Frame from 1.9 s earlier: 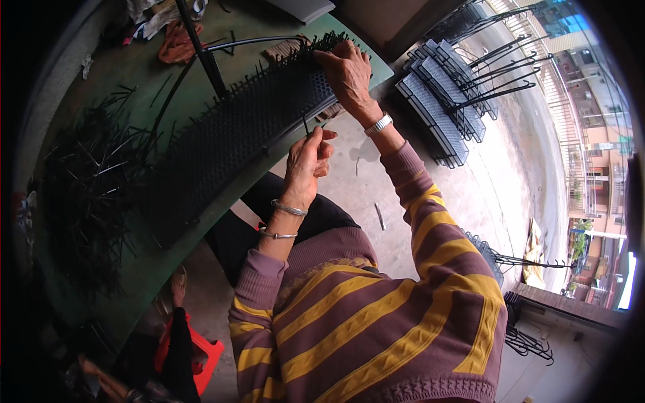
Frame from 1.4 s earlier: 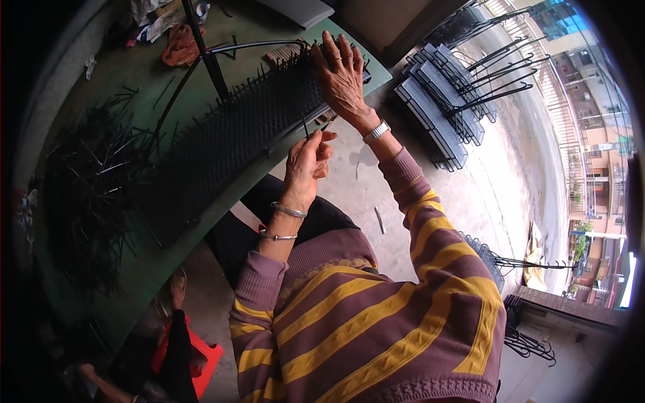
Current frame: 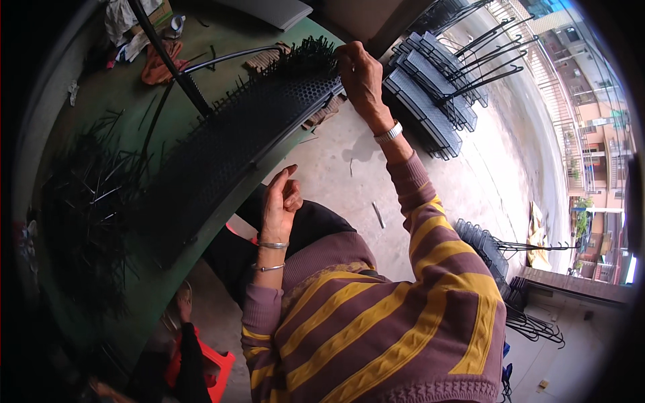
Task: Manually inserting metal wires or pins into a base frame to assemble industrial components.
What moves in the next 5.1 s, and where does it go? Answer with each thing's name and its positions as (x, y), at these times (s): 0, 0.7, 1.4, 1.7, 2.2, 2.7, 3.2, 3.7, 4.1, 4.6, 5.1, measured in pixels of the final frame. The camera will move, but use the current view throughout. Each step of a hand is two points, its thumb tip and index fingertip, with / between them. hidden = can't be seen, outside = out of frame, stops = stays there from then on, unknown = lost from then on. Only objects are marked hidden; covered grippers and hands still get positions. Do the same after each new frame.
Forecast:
left hand: (285, 170)/(296, 168) (280, 179)/(294, 177) (251, 183)/(250, 169) (229, 193)/(185, 176) (216, 225)/(177, 211) (126, 268)/(141, 255) (102, 227)/(124, 218) (104, 209)/(116, 203) (92, 205)/(98, 194) (111, 214)/(119, 212) (93, 210)/(103, 203)
right hand: (342, 56)/(344, 52) (331, 52)/(330, 49) (288, 102)/(289, 74) (255, 143)/(258, 103) (245, 199)/(229, 161) (79, 192)/(109, 167) (104, 193)/(120, 157) (92, 202)/(110, 191) (87, 185)/(97, 183) (104, 162)/(108, 148) (94, 211)/(112, 189)

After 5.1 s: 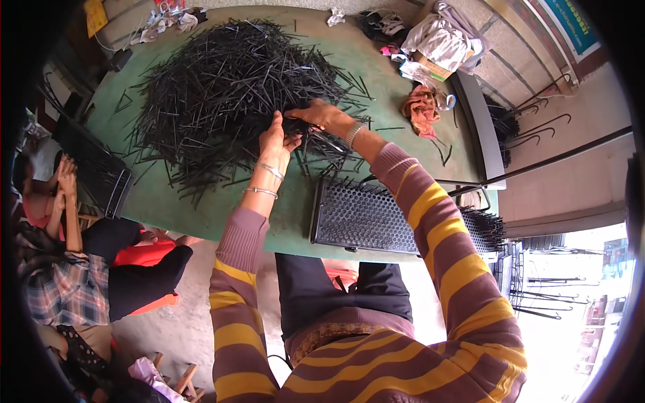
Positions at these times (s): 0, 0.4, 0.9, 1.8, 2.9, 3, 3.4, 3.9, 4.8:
bundle of black pins: hidden hidden hidden (314, 143) (307, 121) (303, 116) (309, 129) (291, 107) (303, 114)
left hand: (277, 110)/(284, 119) (312, 117)/(319, 122) (277, 132)/(281, 145) (302, 129)/(305, 133) (292, 95)/(316, 96) (290, 90)/(311, 91) (306, 103)/(315, 105) (311, 115)/(305, 107) (314, 131)/(296, 112)
right hand: (283, 115)/(306, 124) (309, 98)/(311, 78) (306, 98)/(319, 114) (325, 111)/(333, 117) (319, 119)/(313, 104) (313, 118)/(309, 105) (318, 119)/(316, 106) (276, 112)/(299, 90) (291, 68)/(286, 75)

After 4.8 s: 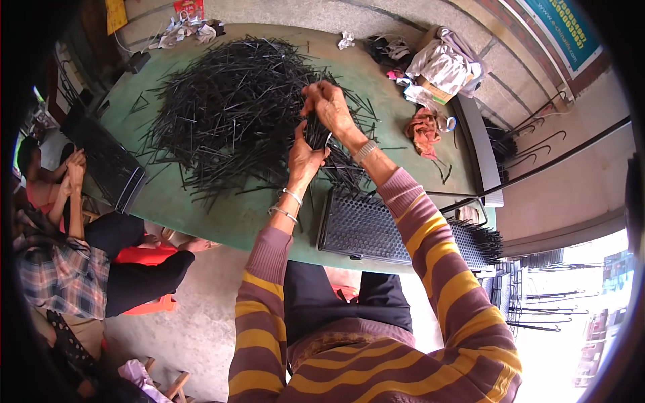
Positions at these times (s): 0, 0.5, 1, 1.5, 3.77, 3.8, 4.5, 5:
bundle of black pins: (316, 129) (309, 132) (297, 140) (292, 137) (260, 168) (262, 169) (245, 171) (243, 170)
left hand: (325, 146)/(309, 128) (304, 119)/(309, 124) (299, 125)/(299, 123) (284, 109)/(290, 110) (275, 173)/(262, 162) (275, 175)/(263, 165) (265, 173)/(265, 173) (266, 172)/(255, 162)
right hand: (309, 85)/(304, 92) (311, 80)/(302, 90) (287, 128)/(303, 111) (297, 116)/(297, 111) (252, 168)/(268, 142) (253, 171)/(270, 144) (269, 113)/(268, 127) (246, 140)/(242, 151)

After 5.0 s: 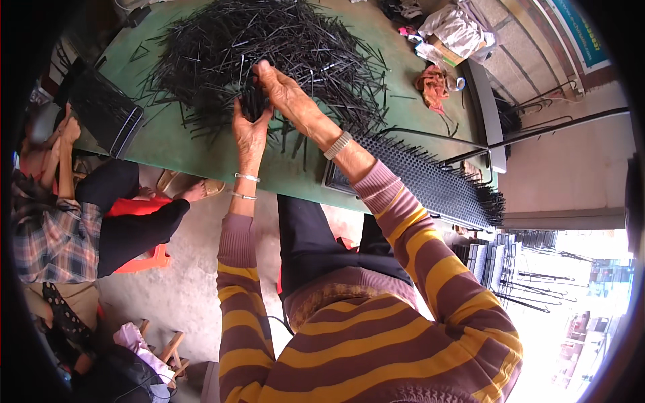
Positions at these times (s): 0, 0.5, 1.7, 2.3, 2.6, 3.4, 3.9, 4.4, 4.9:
bundle of black pins: (252, 103) (236, 116) (257, 135) (245, 129) (293, 152) (341, 187) (344, 195) stops
left hand: (276, 107)/(264, 98) (258, 111)/(253, 110) (266, 131)/(258, 127) (256, 115)/(255, 116) (301, 135)/(307, 136) (358, 182)/(358, 190) (360, 190)/(360, 198) stops
right hand: (261, 67)/(253, 83) (271, 123)/(274, 119) (368, 108)/(382, 74) (386, 120)/(380, 115) (380, 119)/(375, 114) (366, 120)/(364, 116) (366, 112)/(365, 110) (364, 121)/(359, 116) (363, 121)/(360, 118)

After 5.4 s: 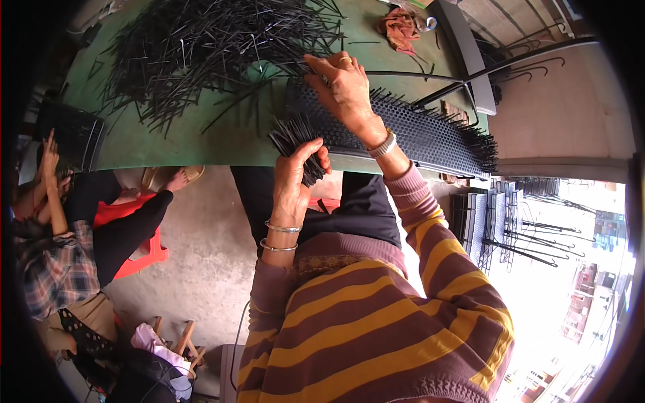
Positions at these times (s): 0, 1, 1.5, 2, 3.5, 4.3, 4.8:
single black pin: hidden hidden hidden hidden hidden (324, 137) (322, 81)
right hand: (311, 77)/(311, 68) (329, 64)/(327, 64) (321, 63)/(322, 59) (315, 64)/(318, 58) (312, 104)/(313, 95) (329, 114)/(324, 115) (340, 71)/(341, 72)

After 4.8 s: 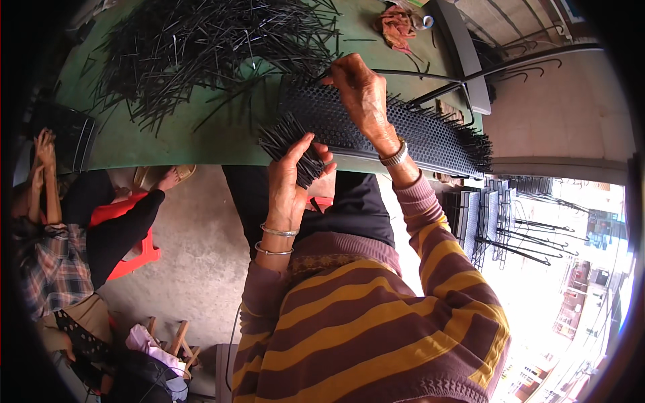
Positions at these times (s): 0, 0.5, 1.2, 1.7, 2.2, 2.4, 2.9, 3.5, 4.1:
bundle of black pins: (292, 148) (290, 145) (292, 149) (295, 151) (309, 150) (319, 156) (312, 158) (304, 151) (306, 151)
left hand: (306, 136)/(313, 136) (307, 137)/(314, 147) (309, 141)/(314, 145) (311, 140)/(316, 145) (331, 150)/(330, 165) (340, 158)/(335, 172) (330, 154)/(332, 162) (316, 144)/(320, 151) (321, 142)/(327, 149)
right hand: (336, 69)/(337, 70) (334, 69)/(335, 69) (317, 73)/(316, 70) (316, 75)/(315, 71) (316, 73)/(319, 67) (320, 76)/(322, 69) (354, 65)/(354, 65) (344, 74)/(341, 71) (329, 118)/(325, 118)

